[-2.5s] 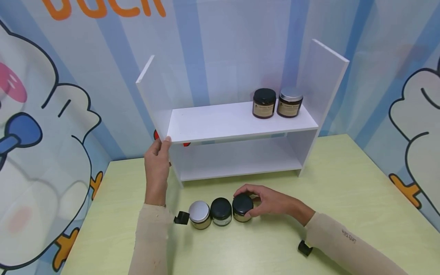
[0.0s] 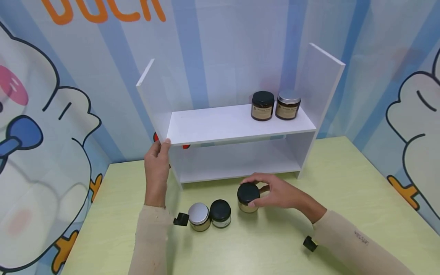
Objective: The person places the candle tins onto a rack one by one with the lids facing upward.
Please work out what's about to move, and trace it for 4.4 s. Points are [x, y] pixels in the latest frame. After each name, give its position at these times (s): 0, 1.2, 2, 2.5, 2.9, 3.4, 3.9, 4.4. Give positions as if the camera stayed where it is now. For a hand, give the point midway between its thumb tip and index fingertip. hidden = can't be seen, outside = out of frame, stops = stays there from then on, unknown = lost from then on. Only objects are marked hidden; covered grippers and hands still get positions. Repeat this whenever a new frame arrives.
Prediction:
black-lidded candle jar with tan label: [248, 198] [252, 180] [252, 164] [250, 156] [251, 150] [251, 143] [250, 137] [248, 130]
right hand: [243, 190] [247, 172] [247, 156] [246, 148] [246, 143] [246, 136] [245, 130] [242, 124]

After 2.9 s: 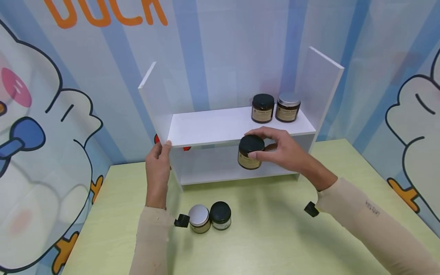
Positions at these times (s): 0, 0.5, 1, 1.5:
black-lidded candle jar with tan label: [251, 152] [251, 145] [250, 139] [248, 132]
right hand: [246, 145] [246, 138] [245, 132] [242, 126]

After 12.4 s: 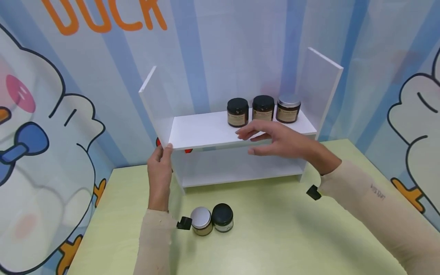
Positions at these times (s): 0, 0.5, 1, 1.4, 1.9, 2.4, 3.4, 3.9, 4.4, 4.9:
right hand: [241, 143] [241, 159] [239, 169] [236, 179] [230, 193] [224, 200] [220, 208] stops

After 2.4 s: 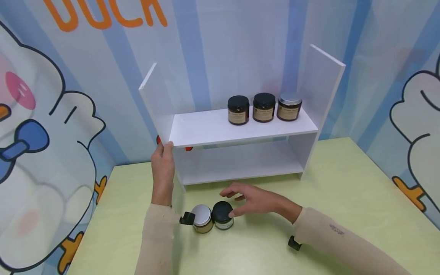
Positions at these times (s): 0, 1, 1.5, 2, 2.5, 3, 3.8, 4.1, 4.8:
right hand: [224, 198] [221, 206] stops

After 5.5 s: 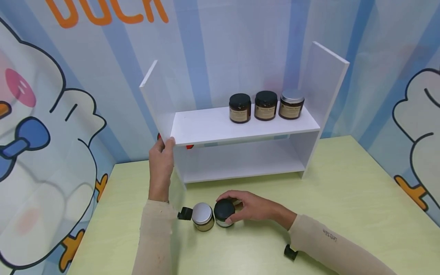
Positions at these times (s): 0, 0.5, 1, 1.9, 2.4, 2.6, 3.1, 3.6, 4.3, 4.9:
black-lidded candle jar with white label: [225, 213] [226, 213] [228, 212] [230, 209] [231, 205] [232, 204] [233, 200] [234, 194] [237, 187] [239, 182]
right hand: [221, 205] [222, 204] [224, 204] [226, 201] [227, 196] [228, 195] [229, 190] [230, 185] [233, 179] [234, 174]

